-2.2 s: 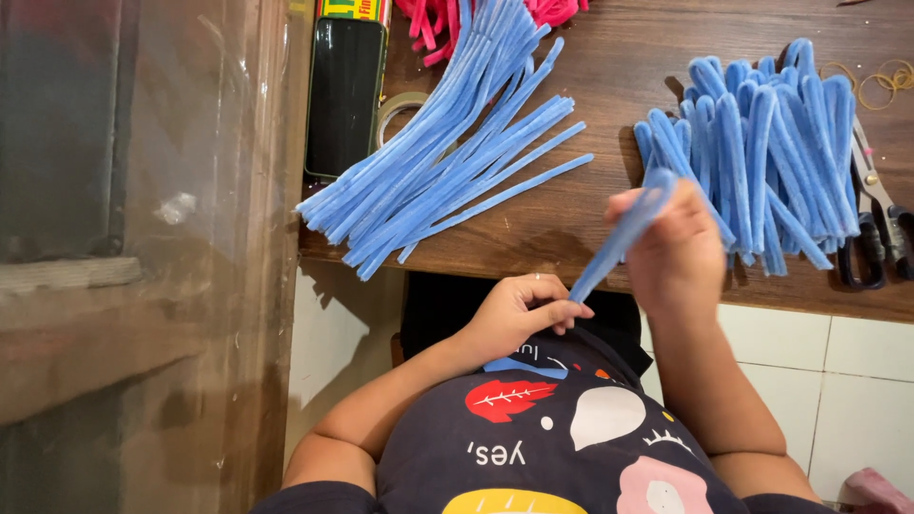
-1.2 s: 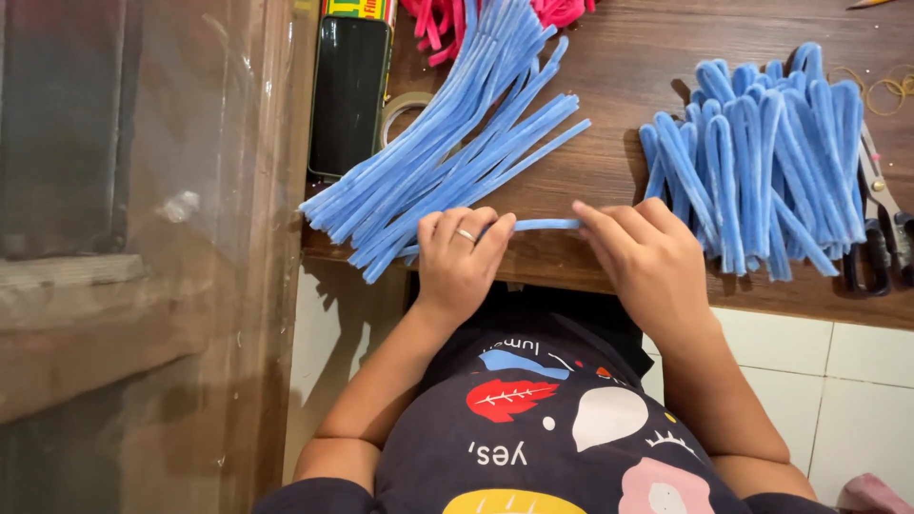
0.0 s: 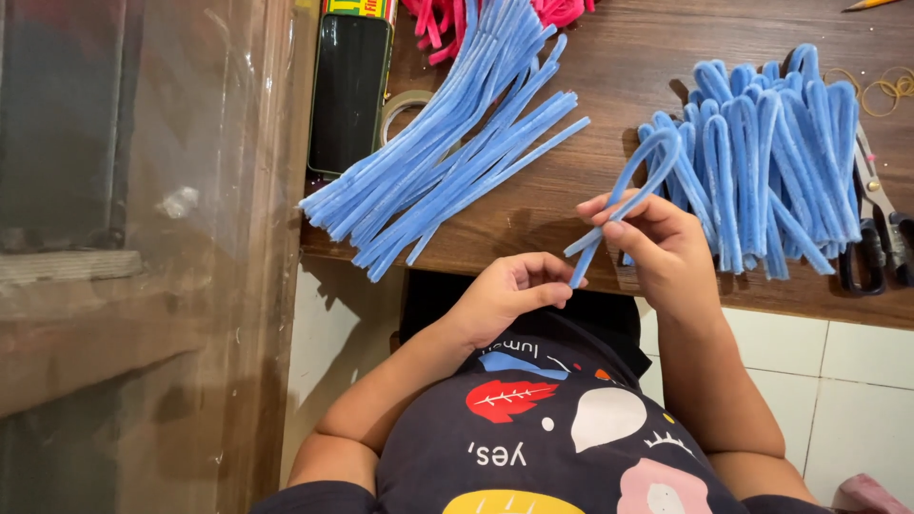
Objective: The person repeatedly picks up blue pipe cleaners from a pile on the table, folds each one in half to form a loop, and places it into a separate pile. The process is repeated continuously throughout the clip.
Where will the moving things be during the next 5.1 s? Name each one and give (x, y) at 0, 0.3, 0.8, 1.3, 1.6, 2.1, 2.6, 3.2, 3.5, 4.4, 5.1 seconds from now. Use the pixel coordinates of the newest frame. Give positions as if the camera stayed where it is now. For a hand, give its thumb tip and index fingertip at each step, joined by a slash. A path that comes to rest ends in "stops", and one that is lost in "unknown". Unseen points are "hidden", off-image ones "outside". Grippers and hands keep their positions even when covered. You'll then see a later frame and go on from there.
blue pipe cleaner: (633, 188) (640, 189) (637, 194) (633, 197) (628, 197) (624, 188) (629, 188) (625, 222) (627, 223) (639, 237) (639, 237)
left hand: (572, 288)/(581, 275) (569, 278)/(573, 270) (572, 283)/(571, 272) (570, 282)/(573, 277) (572, 282)/(576, 281) (572, 266)/(573, 265) (574, 269)/(577, 271) (564, 285)/(554, 292) (564, 283)/(552, 294) (579, 312)/(572, 317) (583, 315)/(573, 320)
right hand: (605, 226)/(597, 225) (614, 223)/(605, 225) (612, 240)/(600, 242) (615, 244)/(603, 246) (605, 240)/(595, 238) (567, 268)/(566, 259) (599, 246)/(588, 244) (681, 182)/(645, 185) (680, 198)/(653, 193) (691, 190)/(683, 186) (690, 180)/(689, 194)

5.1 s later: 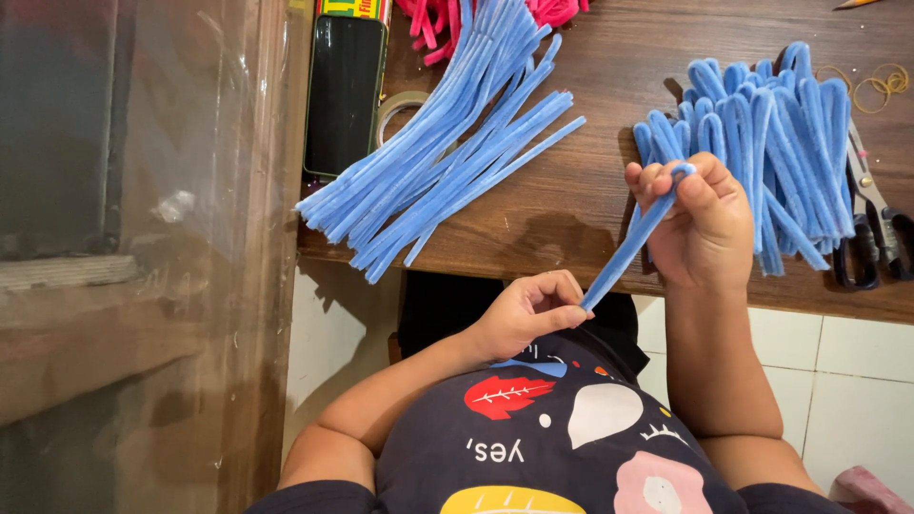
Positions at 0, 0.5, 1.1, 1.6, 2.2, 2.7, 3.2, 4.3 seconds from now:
blue pipe cleaner: (637, 236) (637, 236) (598, 209) (769, 154) (766, 172) stops
blue pipe cleaner: (487, 180) (487, 180) (487, 180) (487, 180) (506, 189) (530, 200) (581, 179) (630, 196)
left hand: (582, 314)/(572, 318) (585, 314)/(572, 319) (581, 289)/(575, 297) (526, 231)/(523, 221) (477, 204)/(475, 203) (473, 217)/(472, 202) (537, 237)/(551, 240) (569, 284)/(566, 287)
right hand: (686, 178)/(686, 192) (684, 185)/(683, 190) (596, 229)/(603, 213) (762, 172)/(786, 167) (613, 203)/(605, 187) (636, 186)/(620, 176) (563, 259)/(559, 248) (599, 240)/(591, 237)

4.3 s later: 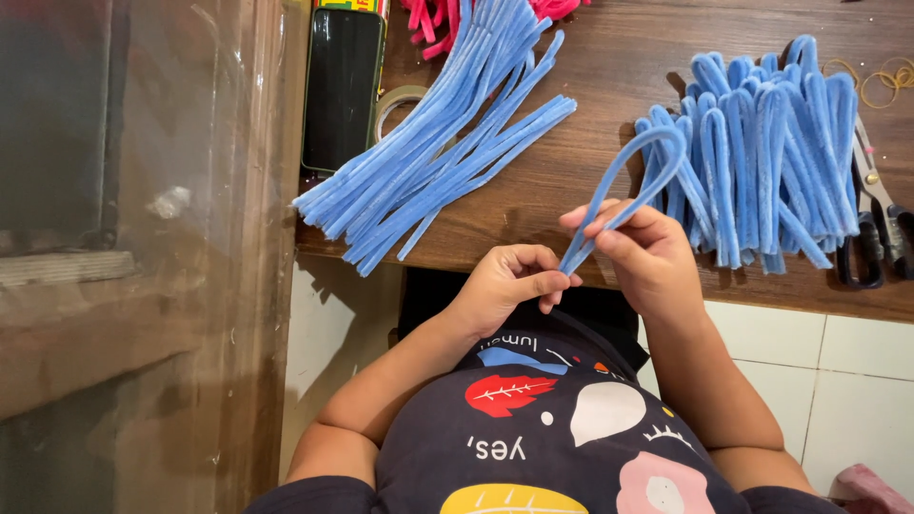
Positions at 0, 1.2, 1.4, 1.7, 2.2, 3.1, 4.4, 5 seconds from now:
blue pipe cleaner: (630, 193) (629, 193) (632, 212) (640, 234) (644, 232) (648, 249) (776, 158) (768, 170)
blue pipe cleaner: (471, 177) (471, 177) (471, 177) (471, 177) (471, 177) (471, 177) (477, 180) (513, 220)
left hand: (568, 281)/(565, 284) (571, 282)/(565, 287) (579, 298)/(567, 304) (583, 308)/(568, 318) (581, 306)/(567, 313) (584, 313)/(572, 321) (462, 191)/(461, 192) (489, 219)/(490, 216)
right hand: (598, 238)/(590, 234) (591, 256)/(580, 250) (623, 241)/(609, 235) (666, 219)/(652, 210) (698, 200)/(684, 190) (721, 195)/(706, 186) (751, 185)/(771, 158) (545, 220)/(535, 210)

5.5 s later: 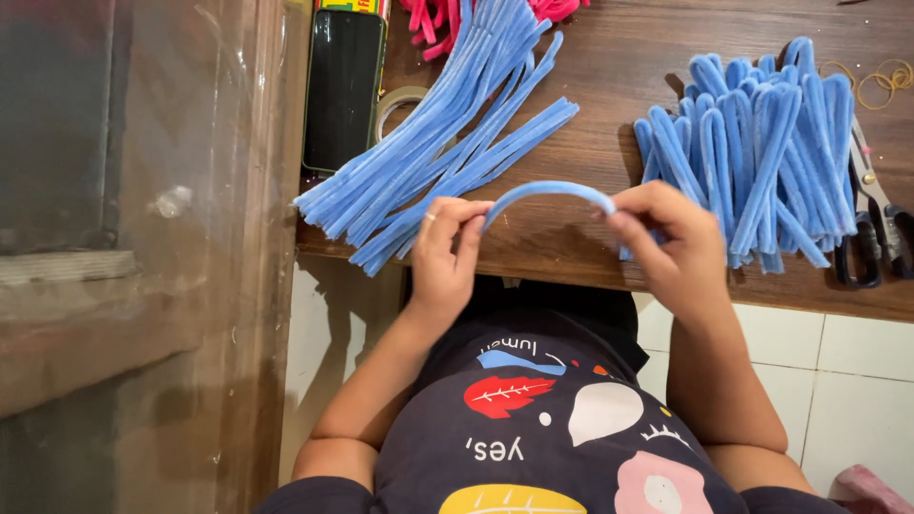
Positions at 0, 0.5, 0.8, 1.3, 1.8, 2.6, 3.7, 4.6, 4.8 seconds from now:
blue pipe cleaner: (548, 187) (590, 225) (604, 218) (592, 207) (609, 198) (607, 198) (636, 247) stops
left hand: (478, 218)/(492, 207) (547, 245)/(570, 249) (577, 278)/(586, 267) (567, 263)/(585, 265) (584, 293)/(591, 275) (577, 284)/(572, 291) (591, 329)/(579, 332) stops
right hand: (608, 212)/(600, 209) (599, 226)/(589, 228) (611, 215)/(604, 215) (582, 246)/(566, 246) (599, 232)/(581, 232) (586, 253)/(575, 239) (686, 208)/(666, 201) (693, 198)/(678, 197) (702, 194)/(679, 185)

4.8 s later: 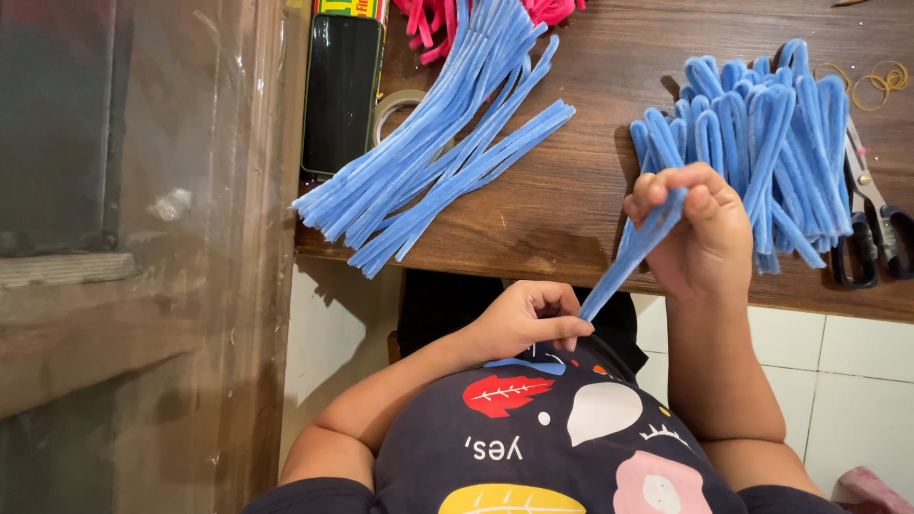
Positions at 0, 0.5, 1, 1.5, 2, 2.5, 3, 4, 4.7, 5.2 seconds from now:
blue pipe cleaner: (634, 253) (760, 167) (783, 156) (778, 172) stops
blue pipe cleaner: hidden hidden (482, 178) (482, 185) (503, 211) (490, 209) (565, 201) (581, 220) (610, 194) (598, 192)
left hand: (590, 329)/(574, 333) (540, 243)/(528, 227) (456, 192)/(460, 193) (476, 203)/(472, 192) (474, 215)/(475, 207) (484, 208)/(489, 195) (475, 252)/(482, 226) (567, 274)/(584, 283) (559, 274)/(567, 281) (560, 268)/(567, 279)
right hand: (696, 194)/(673, 186) (748, 177)/(766, 161) (776, 160)/(788, 150) (504, 195)/(490, 181) (585, 205)/(590, 203) (559, 241)/(535, 243) (642, 215)/(617, 227) (595, 234)/(573, 233) (589, 241)/(565, 250) (577, 248)/(551, 238)

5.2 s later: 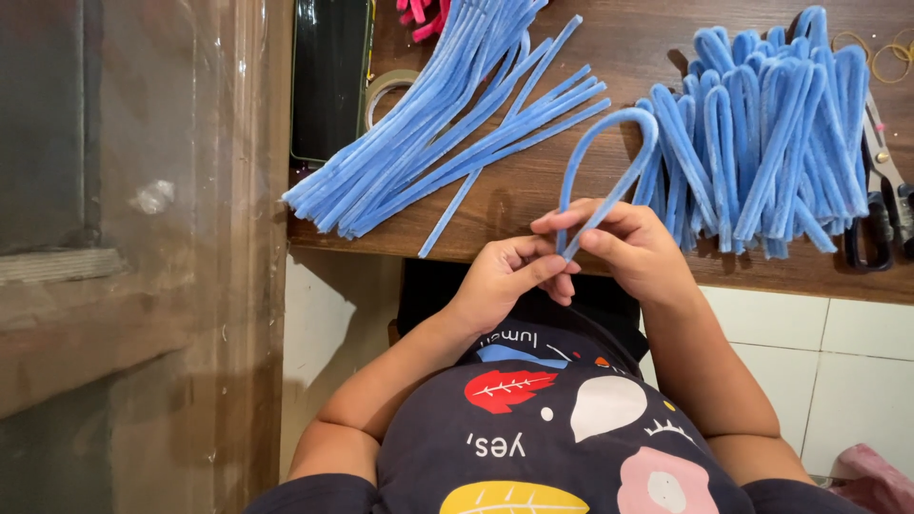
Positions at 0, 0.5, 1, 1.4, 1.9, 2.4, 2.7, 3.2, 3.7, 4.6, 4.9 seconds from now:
blue pipe cleaner: (603, 177) (589, 178) (599, 189) (618, 221) (622, 232) (621, 237) (618, 233) (659, 193) (772, 157) stops
blue pipe cleaner: (496, 136) (496, 136) (496, 136) (496, 136) (496, 136) (496, 136) (496, 136) (496, 136) (504, 124) (504, 133) (479, 169)
left hand: (563, 257)/(570, 268) (565, 253)/(573, 262) (578, 272)/(581, 282) (591, 302)/(590, 310) (589, 313)/(590, 321) (587, 311)/(591, 321) (589, 310)/(591, 318) (579, 272)/(591, 259) (496, 203)/(491, 179) (460, 197)/(452, 205) (456, 206)/(447, 208)
right hand: (580, 236)/(553, 226) (570, 243)/(559, 238) (594, 224)/(576, 222) (644, 182)/(626, 178) (662, 177)/(653, 177) (662, 171)/(654, 175) (657, 162)/(650, 170) (652, 193)/(648, 178) (669, 178)/(677, 161) (533, 230)/(531, 205) (506, 198)/(488, 165)

